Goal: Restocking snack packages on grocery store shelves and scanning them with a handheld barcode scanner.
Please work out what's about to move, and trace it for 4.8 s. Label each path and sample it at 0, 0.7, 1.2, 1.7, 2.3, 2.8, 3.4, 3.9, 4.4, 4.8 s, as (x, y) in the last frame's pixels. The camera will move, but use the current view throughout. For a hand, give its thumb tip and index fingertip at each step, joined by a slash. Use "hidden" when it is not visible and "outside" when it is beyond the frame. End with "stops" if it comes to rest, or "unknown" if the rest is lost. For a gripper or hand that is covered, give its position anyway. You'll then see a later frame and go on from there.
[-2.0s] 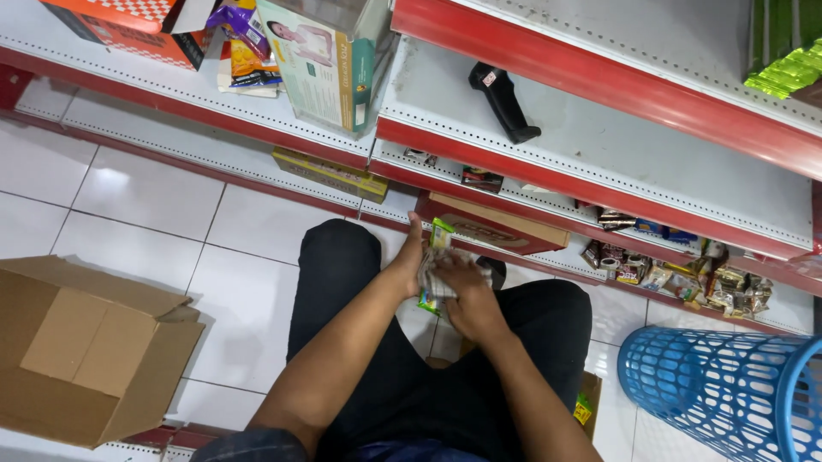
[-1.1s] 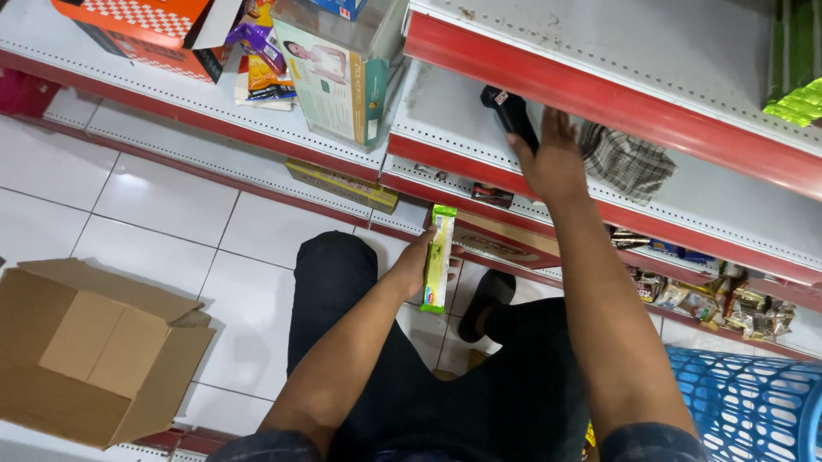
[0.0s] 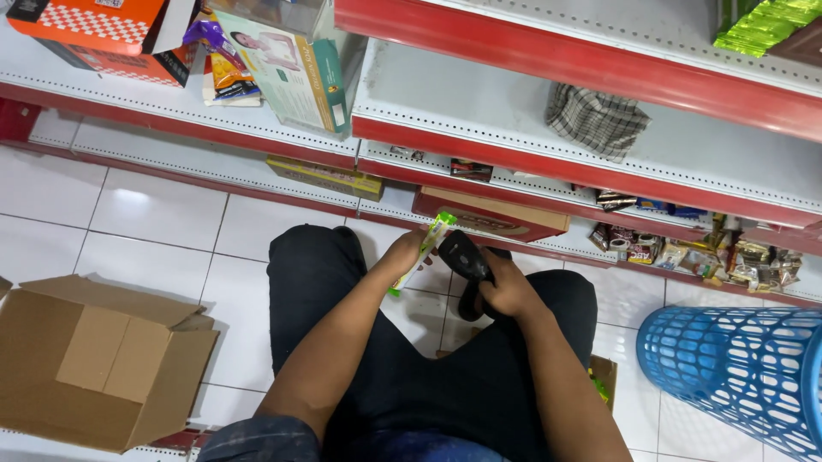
black handheld barcode scanner: (474, 266) (493, 105) stops
green snack bar packet: (423, 253) (435, 259) (439, 253) (466, 276) (690, 260) (728, 90) (742, 61) (747, 50) (758, 51) (769, 55)
left hand: (424, 225)/(436, 247) (463, 248)/(444, 234) (441, 225)/(465, 221) (446, 253)/(468, 253) (661, 197)/(656, 158) (715, 52)/outside (706, 65)/outside (715, 43)/outside (710, 48)/outside (716, 52)/outside
right hand: (486, 286)/(473, 245) (489, 138)/(512, 94) (479, 155)/(500, 121) (468, 307)/(464, 293) (755, 172)/outside (717, 164)/(816, 120) (713, 172)/(811, 130) (717, 171)/(821, 131) (712, 168)/(820, 126) (707, 170)/(818, 130)

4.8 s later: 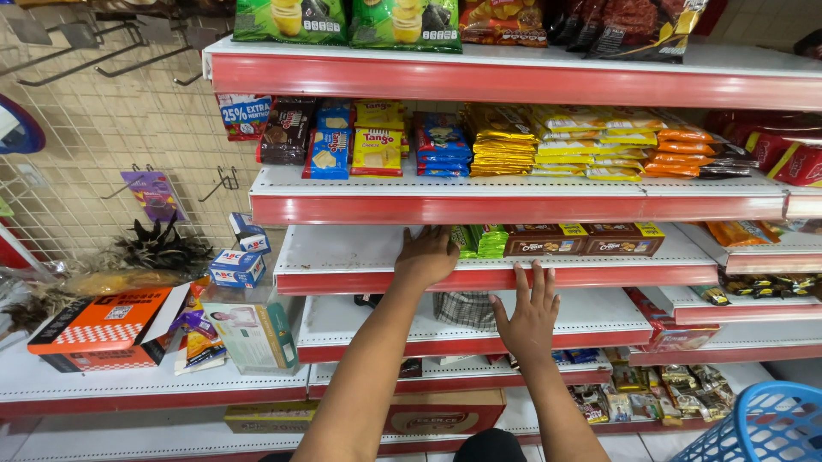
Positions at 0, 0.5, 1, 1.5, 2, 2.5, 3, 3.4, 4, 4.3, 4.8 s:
gray checkered cloth: (462, 309) (462, 309) (462, 309) (462, 309) (462, 309) (462, 309) (462, 309) (462, 309) (443, 308) (445, 331) (360, 451)
green snack bar packet: (464, 241) (445, 241) stops
green snack bar packet: hidden hidden hidden hidden hidden hidden hidden (564, 452) (354, 461) (362, 452) (367, 444)
left hand: (455, 245)/(446, 218) (418, 327)/(402, 281) (375, 319)/(351, 273) (463, 388)/(448, 336) outside outside outside (573, 448)/(563, 460) (353, 439)/(362, 437) (347, 429)/(371, 425) (338, 423)/(367, 415)
right hand: (491, 298)/(517, 265) (470, 300)/(499, 273) (364, 286)/(378, 255) (509, 417)/(514, 403) outside outside outside (571, 446)/(564, 444) (422, 319)/(442, 291) (443, 340)/(449, 326) outside/(364, 434)

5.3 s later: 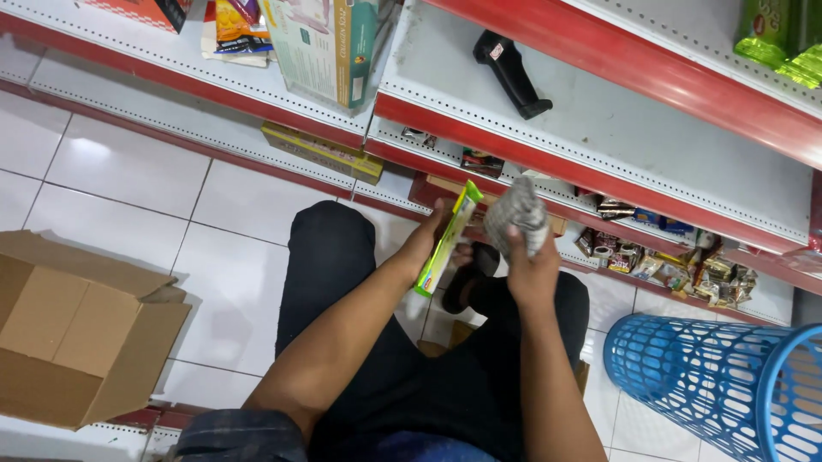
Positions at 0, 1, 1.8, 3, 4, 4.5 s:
black handheld barcode scanner: (510, 72) (510, 72) (506, 176) (489, 69) (524, 89) (524, 89)
gray checkered cloth: (516, 218) (598, 118) (614, 138) stops
green snack bar packet: (448, 239) (421, 223) (429, 220) (451, 202) (697, 73) (705, 42)
left hand: (439, 201)/(466, 203) (422, 205)/(420, 205) (437, 218)/(433, 205) (452, 230)/(443, 210) (721, 54)/(705, 25) (748, 1)/outside
right hand: (508, 228)/(521, 206) (553, 106)/(590, 78) (517, 193)/(519, 162) (483, 91)/(514, 53) (596, 152)/(667, 103) (599, 146)/(685, 89)

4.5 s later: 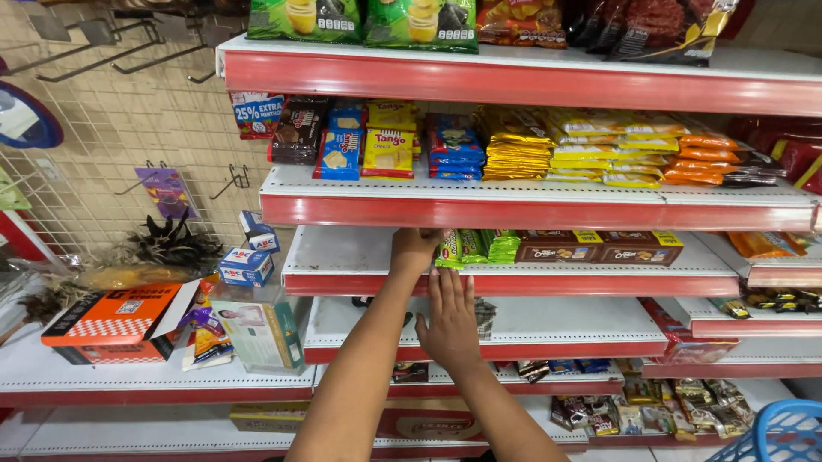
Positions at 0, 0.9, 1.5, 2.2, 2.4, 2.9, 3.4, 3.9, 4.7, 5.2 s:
green snack bar packet: (448, 250) (474, 246) (475, 245) (477, 244) (476, 246) stops
left hand: (449, 231)/(436, 226) (467, 231)/(452, 214) (473, 231)/(460, 217) (469, 227)/(456, 214) (461, 229)/(453, 217) (469, 238)/(452, 216) (473, 251)/(458, 227) (471, 257)/(452, 235) outside outside
right hand: (420, 316)/(436, 272) (418, 309)/(440, 269) (418, 309)/(439, 270) (426, 308)/(441, 269) (429, 309)/(441, 271) (426, 307)/(436, 269) (424, 307)/(435, 268) (429, 323)/(436, 286) outside outside

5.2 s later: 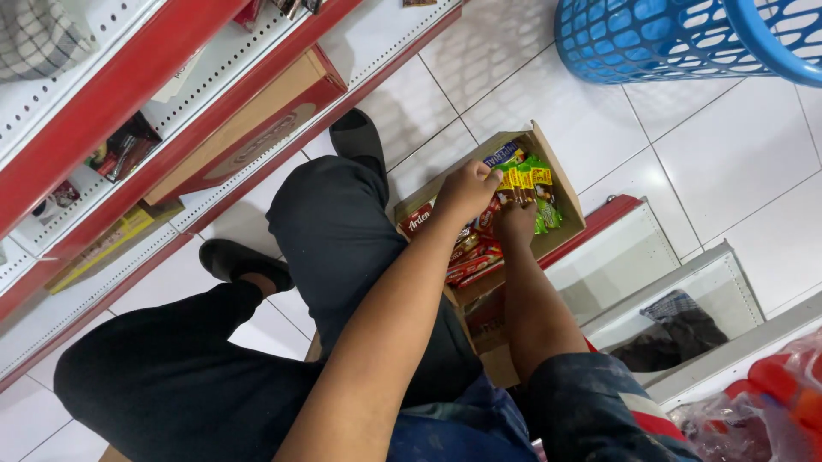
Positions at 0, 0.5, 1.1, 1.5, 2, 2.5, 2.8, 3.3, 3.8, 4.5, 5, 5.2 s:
black handheld barcode scanner: outside outside outside outside outside outside outside outside outside (232, 296) (220, 267) (171, 290)
gray checkered cloth: (41, 36) (41, 36) (41, 36) (53, 38) (158, 271) (268, 363) (189, 249) (209, 227) (103, 18) stops
green snack bar packet: hidden hidden (308, 180) (214, 321) (257, 288) (241, 272) (224, 299) (220, 291) (234, 268) (228, 254) (248, 275) (237, 264)
left hand: (501, 172)/(487, 173) (496, 182)/(482, 180) (305, 199)/(311, 169) (192, 331)/(189, 289) (213, 285)/(230, 245) (197, 276)/(233, 246) (128, 309)/(213, 251) (181, 288)/(196, 264) (202, 275)/(216, 255) (229, 277)/(221, 264) (243, 271)/(234, 278) (240, 263)/(233, 273)
right hand: (500, 209)/(507, 204) (502, 215)/(505, 211) (337, 202)/(344, 178) (56, 86)/outside (196, 281)/(134, 265) (256, 370)/(238, 350) (198, 294)/(154, 254) (202, 271)/(167, 240) outside (292, 287)/(257, 257) (280, 276)/(253, 249) (238, 290)/(189, 262)

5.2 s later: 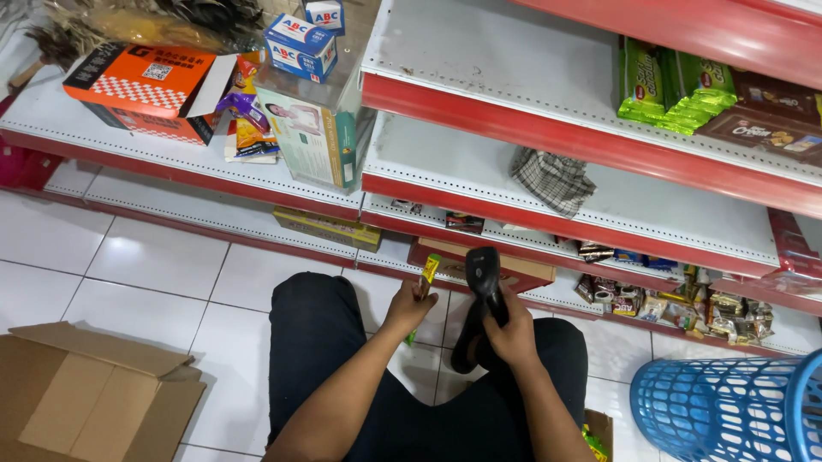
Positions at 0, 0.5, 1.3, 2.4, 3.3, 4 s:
black handheld barcode scanner: (488, 282) (466, 145) (477, 160) stops
green snack bar packet: (423, 293) (440, 276) (493, 245) (639, 112) (651, 120) (642, 108)
left hand: (436, 295)/(419, 294) (440, 294)/(435, 274) (486, 280)/(484, 244) (654, 79)/(632, 65) (663, 89)/(633, 55) (580, 206)/(608, 163)
right hand: (488, 311)/(497, 280) (463, 167)/(483, 135) (599, 203)/(662, 171) (590, 206)/(667, 174) (592, 204)/(667, 176) (602, 279)/(659, 259)

